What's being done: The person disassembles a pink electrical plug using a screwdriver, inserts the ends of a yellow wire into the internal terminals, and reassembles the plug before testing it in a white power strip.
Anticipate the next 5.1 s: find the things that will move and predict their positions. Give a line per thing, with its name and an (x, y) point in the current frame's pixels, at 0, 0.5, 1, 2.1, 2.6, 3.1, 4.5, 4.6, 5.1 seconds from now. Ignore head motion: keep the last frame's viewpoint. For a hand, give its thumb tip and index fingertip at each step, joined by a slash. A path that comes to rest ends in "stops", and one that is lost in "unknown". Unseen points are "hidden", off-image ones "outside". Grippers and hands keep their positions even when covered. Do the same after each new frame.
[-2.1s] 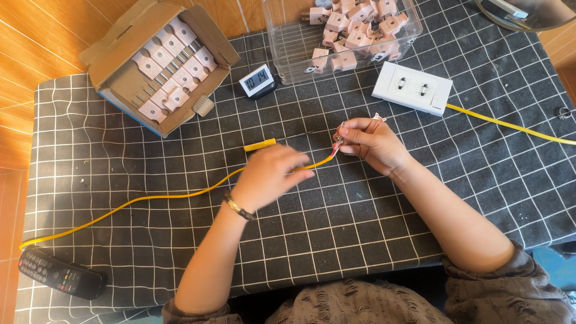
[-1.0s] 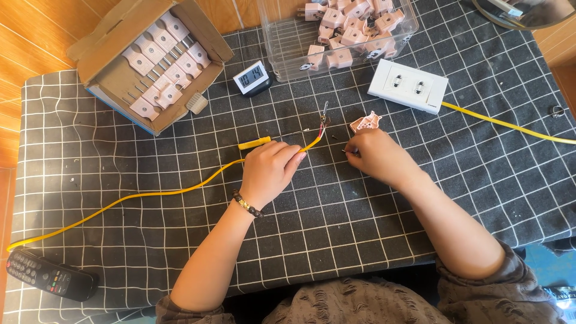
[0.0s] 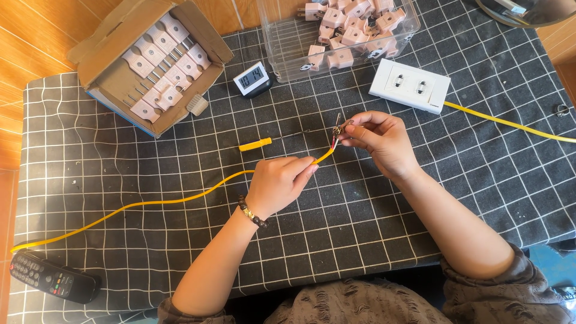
yellow-handled screwdriver: (265, 142) (265, 142) (265, 142) (271, 137) (278, 150) (279, 151) (282, 149) (281, 153) (254, 133)
left hand: (313, 167)/(316, 161) (310, 164)/(316, 164) (312, 164)/(314, 159) (262, 145)/(270, 127) (276, 147)/(281, 144) (274, 144)/(278, 154) (285, 159)/(288, 127) (278, 149)/(286, 142) (256, 139)/(259, 128)
right hand: (348, 128)/(349, 125) (341, 133)/(344, 128) (346, 132)/(343, 126) (338, 139)/(332, 132) (338, 139)/(333, 131) (335, 142)/(331, 134) (338, 139)/(335, 131) (338, 140)/(335, 133) (330, 143)/(330, 135)

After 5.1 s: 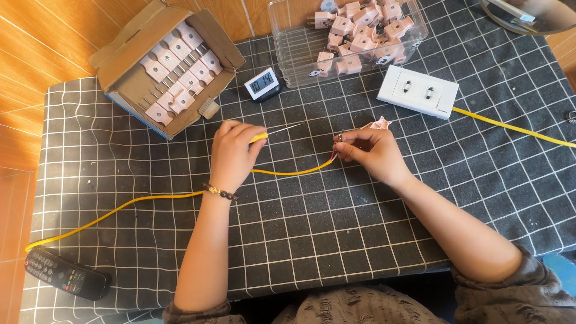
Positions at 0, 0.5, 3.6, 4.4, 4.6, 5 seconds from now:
yellow-handled screwdriver: (262, 136) (269, 161) stops
yellow wire with metal prongs: (186, 195) (186, 197) (202, 220) (202, 220) (201, 213) (204, 216)
pink plug base half: (374, 127) (374, 127) (374, 127) (374, 127) (370, 147) (379, 154)
left hand: (264, 141)/(267, 131) (355, 209)/(369, 188) unknown
right hand: (335, 146)/(335, 139) (356, 149)/(351, 134) (522, 282)/(520, 246) (416, 160)/(401, 140) (405, 158)/(371, 144) (381, 172)/(386, 152)

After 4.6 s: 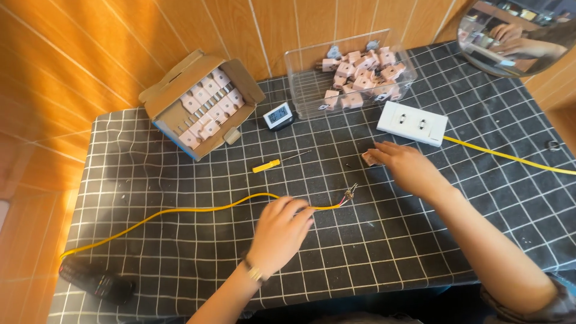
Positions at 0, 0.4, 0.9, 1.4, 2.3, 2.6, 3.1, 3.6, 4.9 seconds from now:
yellow wire with metal prongs: (209, 209) (211, 215) (214, 226) (212, 223) (213, 227) (213, 224) (210, 230) (211, 231) (207, 228)
pink plug base half: (369, 157) (377, 162) (359, 162) (356, 157) (354, 159) (353, 164) (333, 184) (335, 184) hidden
left hand: (309, 220)/(312, 209) (315, 202)/(318, 197) (325, 189)/(339, 174) (326, 192)/(346, 179) (329, 195)/(348, 178) (333, 195)/(348, 182) (324, 172)/(328, 170) (326, 173)/(325, 168) (375, 167)/(377, 167)
right hand: (401, 164)/(369, 151) (378, 175)/(382, 157) (353, 166)/(348, 153) (356, 167)/(345, 145) (356, 150)/(342, 145) (351, 156)/(337, 156) (328, 181)/(318, 188) (327, 182)/(321, 183) (339, 171)/(332, 170)

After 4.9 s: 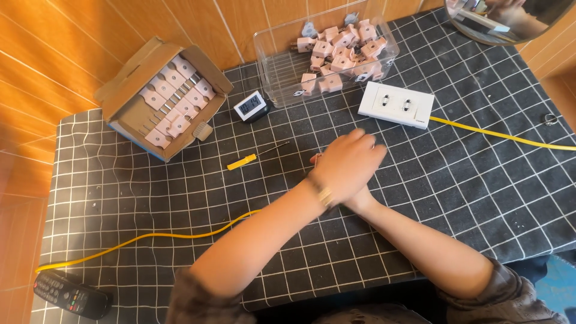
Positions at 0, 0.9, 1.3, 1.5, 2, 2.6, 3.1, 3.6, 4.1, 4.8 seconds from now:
yellow wire with metal prongs: (191, 237) (193, 237) (191, 238) (189, 239) (189, 239) (190, 239) (178, 235) (178, 238) (186, 236) (188, 216)
pink plug base half: hidden (324, 171) (324, 172) (329, 173) (327, 176) (327, 176) (305, 225) (308, 215) (316, 192) (325, 165)
pink plug cover half: hidden hidden (294, 165) (320, 176) (321, 176) (324, 175) (306, 221) (308, 212) (314, 190) (324, 165)
left hand: (366, 160)/(369, 160) (295, 184)/(297, 173) (298, 174)/(297, 151) (322, 190)/(320, 167) (322, 189)/(324, 171) (324, 190)/(326, 172) (324, 182)/(334, 157) (321, 175)/(324, 175) (300, 165)/(303, 161) (310, 171)/(315, 163)
right hand: (328, 167)/(320, 165) (318, 165)/(309, 171) (317, 167)/(307, 172) (321, 170)/(315, 173) (321, 185)/(308, 176) (315, 184)/(313, 185) (300, 235)/(289, 223) (301, 225)/(292, 217) (305, 205)/(301, 197) (312, 175)/(310, 160)

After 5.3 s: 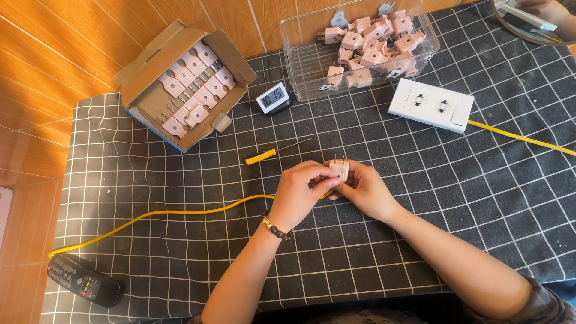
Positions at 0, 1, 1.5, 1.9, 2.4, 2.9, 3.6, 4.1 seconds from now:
yellow-handled screwdriver: (269, 153) (269, 153) (270, 153) (310, 161) (319, 173) (329, 176) (329, 170) (322, 169)
yellow wire with metal prongs: (200, 212) (202, 212) (204, 230) (206, 217) (208, 214) (210, 213) stops
pink plug base half: (340, 171) (337, 177) (343, 173) (362, 150) (369, 148) stops
pink plug cover half: (338, 170) (335, 175) (342, 172) (360, 149) (365, 147) (364, 148) stops
small black screw: (338, 176) (341, 176) (342, 176) (359, 152) (364, 149) (362, 153) stops
left hand: (336, 182)/(336, 176) (341, 184)/(336, 162) (277, 155)/(273, 137) (306, 167)/(306, 150) (318, 174)/(318, 167) (338, 189)/(333, 173) (326, 178)/(330, 169) (324, 176)/(318, 160)
right hand: (328, 180)/(326, 164) (325, 190)/(323, 176) (331, 185)/(324, 172) (349, 158)/(345, 144) (353, 154)/(352, 140) (352, 153)/(357, 148) (354, 153)/(361, 152) (356, 153)/(363, 151)

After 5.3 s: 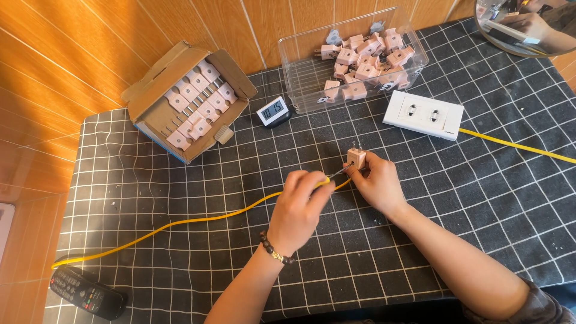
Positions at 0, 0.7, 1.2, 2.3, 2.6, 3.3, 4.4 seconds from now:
yellow-handled screwdriver: (324, 181) (321, 179) (318, 177) (285, 167) (282, 175) stops
yellow wire with metal prongs: (210, 219) (210, 219) (209, 218) (206, 217) (204, 219) (201, 233) (196, 244)
pink plug base half: (359, 158) (359, 158) (357, 159) (354, 162) (353, 169) (337, 189) (321, 192)
pink plug cover half: (355, 158) (354, 158) (353, 159) (350, 161) (351, 168) (336, 187) (320, 191)
white power strip: (423, 114) (423, 114) (423, 114) (423, 114) (423, 114) (423, 114) (343, 195)
left hand: (326, 190)/(328, 183) (321, 186)/(326, 181) (312, 184)/(324, 179) (287, 173)/(294, 164) (352, 217)/(356, 206) (336, 198)/(332, 183) (330, 199)/(328, 190)
right hand: (348, 166)/(355, 165) (349, 167)/(356, 159) (349, 168)/(356, 160) (342, 160)/(347, 157) (353, 156)/(342, 152) (387, 131)/(414, 109) (339, 222)/(335, 173)

